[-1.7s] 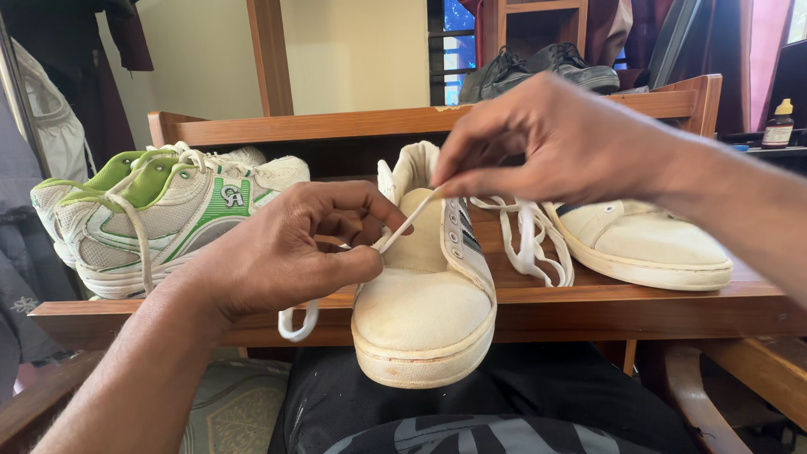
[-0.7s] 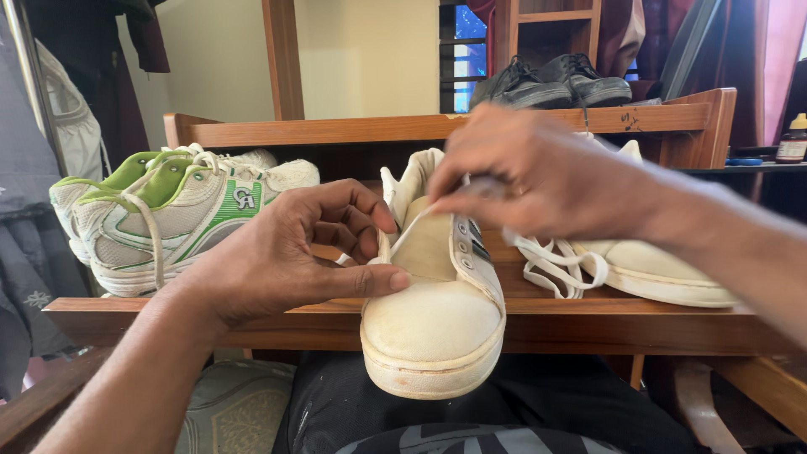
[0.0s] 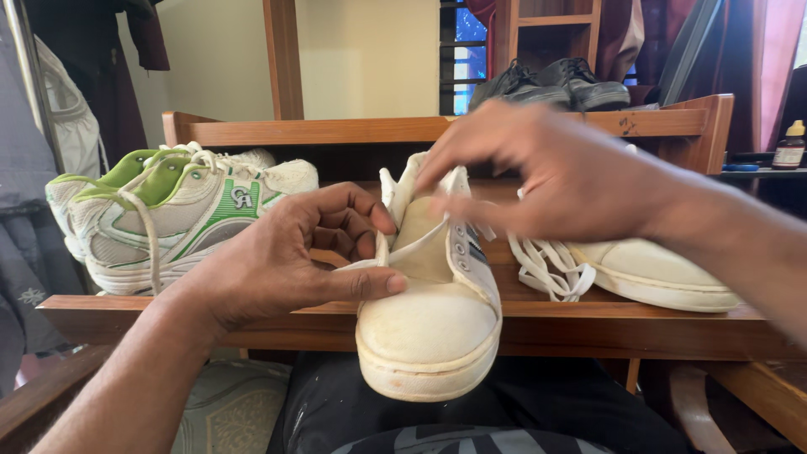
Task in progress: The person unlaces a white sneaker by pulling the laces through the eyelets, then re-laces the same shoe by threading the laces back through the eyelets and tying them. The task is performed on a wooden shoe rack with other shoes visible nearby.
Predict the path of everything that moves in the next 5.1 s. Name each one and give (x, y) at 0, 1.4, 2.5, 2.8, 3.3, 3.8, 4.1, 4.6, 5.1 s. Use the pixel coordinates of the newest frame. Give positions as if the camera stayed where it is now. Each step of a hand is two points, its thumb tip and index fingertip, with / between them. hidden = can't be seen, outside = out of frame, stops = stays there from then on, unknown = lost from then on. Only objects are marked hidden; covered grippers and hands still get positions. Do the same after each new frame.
white sneaker with dark stripes: (427, 285) (418, 248) (379, 228) (391, 221) (384, 216) (370, 232) stops
white sneaker with dark stripes: (643, 262) (643, 262) (643, 262) (643, 262) (606, 216) (609, 218) (624, 238) stops
white shoelace: (422, 240) (533, 253) (538, 278) (538, 278) (538, 278) (538, 278) (530, 257) (517, 240) (511, 189)
left hand: (396, 290)/(388, 240) (385, 233)/(377, 210) (330, 208)/(340, 195) (420, 241)/(329, 179) (412, 253)/(329, 202) (432, 236)/(365, 155) (540, 253)/(500, 210) (495, 235)/(489, 215) (514, 88)/(522, 104)
right hand: (457, 216)/(441, 199) (519, 229)/(491, 157) (381, 232)/(386, 173) (430, 231)/(430, 165) (546, 254)/(546, 179) (554, 252)/(549, 206) (530, 225)/(519, 200) (528, 236)/(513, 207) (516, 138)/(500, 148)

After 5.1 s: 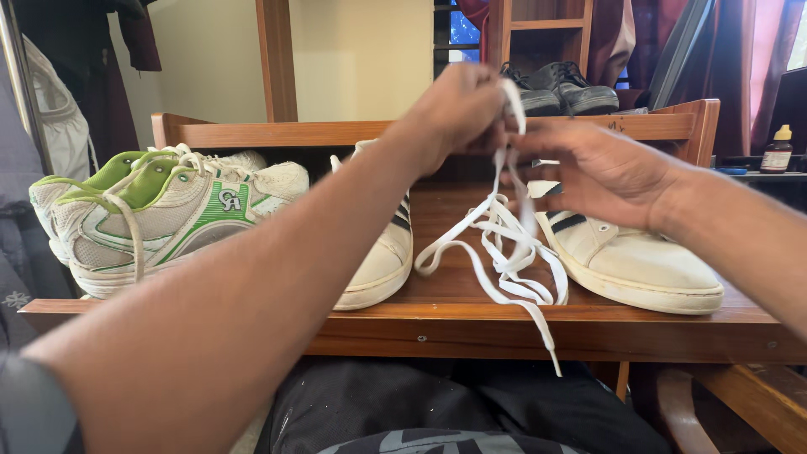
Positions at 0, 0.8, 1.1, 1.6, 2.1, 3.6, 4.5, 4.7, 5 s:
white shoelace: (502, 189) (428, 115) (430, 157) (414, 148) (458, 245) (427, 247) (442, 362) (441, 324) (430, 327)
left hand: (506, 89)/(514, 105) (265, 36)/(287, 39) (279, 67)/(294, 80) (173, 64)/(216, 83) (379, 119)/(365, 151) (508, 339)/(498, 352) (500, 389)/(500, 367) (479, 289)/(465, 283) (438, 294)/(439, 286)
right hand: (507, 138)/(491, 149) (574, 145)/(555, 170) (594, 160)/(582, 186) (634, 139)/(609, 145) (581, 71)/(563, 75) (440, 206)/(419, 197) (422, 200)/(436, 203) (439, 197)/(446, 189) (418, 201)/(425, 194)

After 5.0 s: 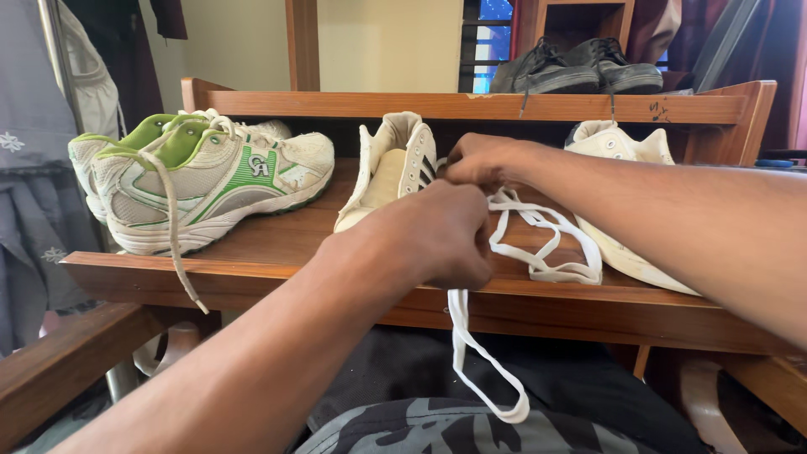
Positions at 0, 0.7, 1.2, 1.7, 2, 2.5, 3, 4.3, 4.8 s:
white shoelace: (459, 303) (455, 290) (453, 288) (453, 271) (453, 271) (453, 271) (453, 271) (474, 266) (482, 190)
white shoelace: (542, 240) (542, 240) (542, 240) (542, 240) (573, 235) (511, 134) (560, 195) (572, 228) (572, 228)
left hand: (469, 270)/(469, 262) (460, 270)/(452, 258) (468, 271)/(457, 259) (555, 261)/(516, 251) (556, 246)/(520, 242) (536, 136)/(504, 142) (583, 269)/(564, 258) (493, 224)/(474, 195) (477, 103)/(484, 130)
right hand: (445, 180)/(451, 174) (450, 178)/(452, 171) (458, 176)/(460, 165) (521, 180)/(525, 174) (517, 204)/(502, 173) (511, 51)/(500, 31) (530, 182)/(517, 166) (499, 166)/(486, 157) (516, 85)/(502, 92)

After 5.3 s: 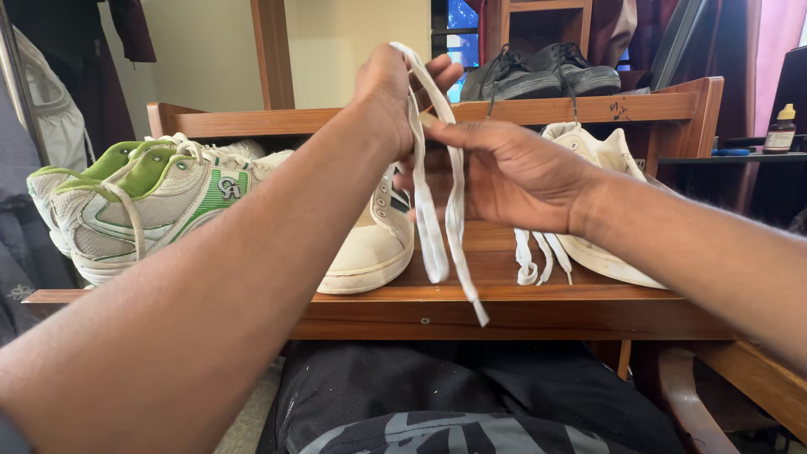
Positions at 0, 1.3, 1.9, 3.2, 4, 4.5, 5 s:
white sneaker with dark stripes: (375, 237) (375, 237) (375, 237) (370, 213) (370, 221) stops
white sneaker with dark stripes: (608, 202) (608, 202) (608, 202) (610, 212) (590, 216) stops
white shoelace: (429, 164) (434, 223) (421, 194) (428, 240) stops
left hand: (404, 62)/(428, 58) (428, 297)/(443, 276) (443, 280)/(445, 266) (386, 247)/(336, 187) (420, 243)/(378, 134) (420, 230)/(402, 190) (418, 228)/(401, 196)
right hand: (441, 123)/(415, 139) (437, 174)/(434, 172) (422, 182)/(414, 165) (563, 201)/(598, 160) (520, 225)/(542, 153) (514, 221)/(528, 166) (518, 218)/(531, 169)

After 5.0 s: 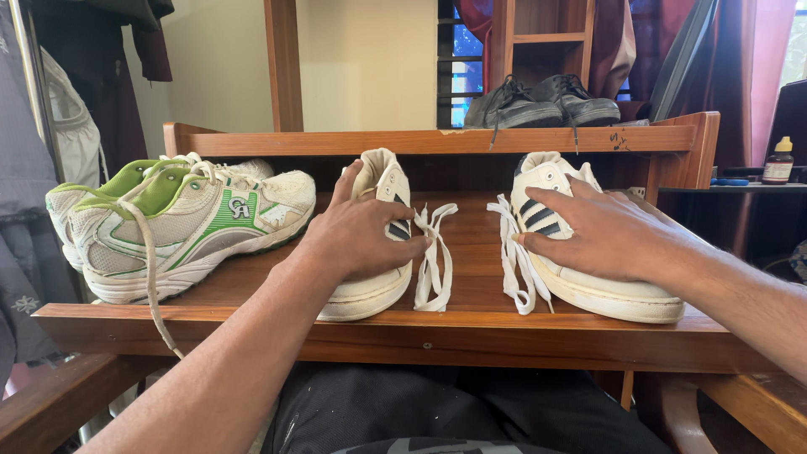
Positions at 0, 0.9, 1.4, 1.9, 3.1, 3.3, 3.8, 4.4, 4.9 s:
left hand: (424, 246)/(407, 213) (424, 247)/(409, 219) (423, 247)/(408, 217) (423, 246)/(408, 219) (426, 246)/(410, 218) (426, 245)/(410, 217) (426, 245)/(410, 219) (545, 290)/(513, 260) (478, 292)/(486, 278)
right hand: (521, 239)/(534, 191) (518, 241)/(533, 195) (518, 240)/(532, 195) (518, 240)/(532, 193) (528, 242)/(532, 194) (528, 242)/(533, 194) (528, 243)/(531, 195) (529, 244)/(525, 189) (537, 238)/(535, 195)

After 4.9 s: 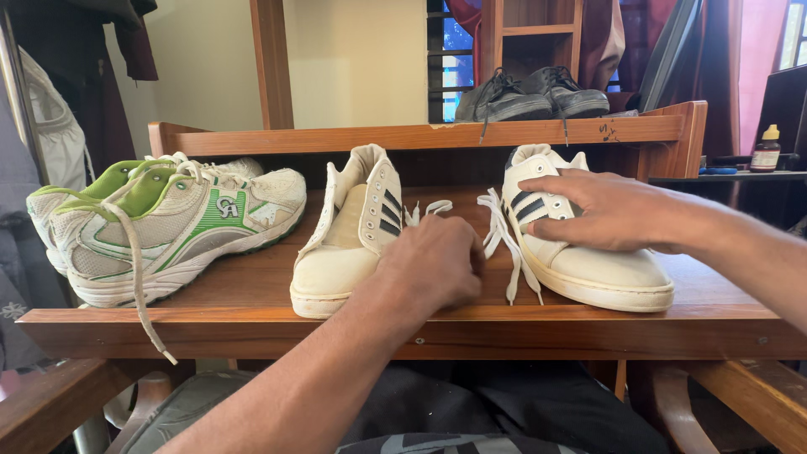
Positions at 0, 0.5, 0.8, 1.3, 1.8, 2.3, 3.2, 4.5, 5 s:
white sneaker with dark stripes: (579, 232) (579, 230) (578, 230) (565, 232) (549, 236) (550, 235) (527, 240) stops
white shoelace: (426, 212) (426, 212) (426, 212) (457, 233) (449, 221) (456, 233) (453, 241) (444, 263) (462, 263)
white shoelace: (508, 245) (509, 241) (505, 239) (485, 242) (473, 234) (474, 243) (472, 246) (464, 237) (479, 232)
left hand: (472, 287)/(479, 273) (519, 272)/(513, 254) (499, 271)/(510, 268) (465, 245)/(464, 215) (464, 237)/(445, 201) (487, 254)/(489, 237) (473, 201)/(451, 172) (458, 215)/(462, 194) (479, 223)/(484, 210)
right hand: (530, 231)/(527, 188) (525, 232)/(519, 186) (524, 231)/(519, 185) (506, 230)/(519, 188) (498, 242)/(512, 194) (500, 239)/(495, 202) (493, 233)/(479, 195) (518, 196)/(502, 197) (519, 206)/(509, 204)

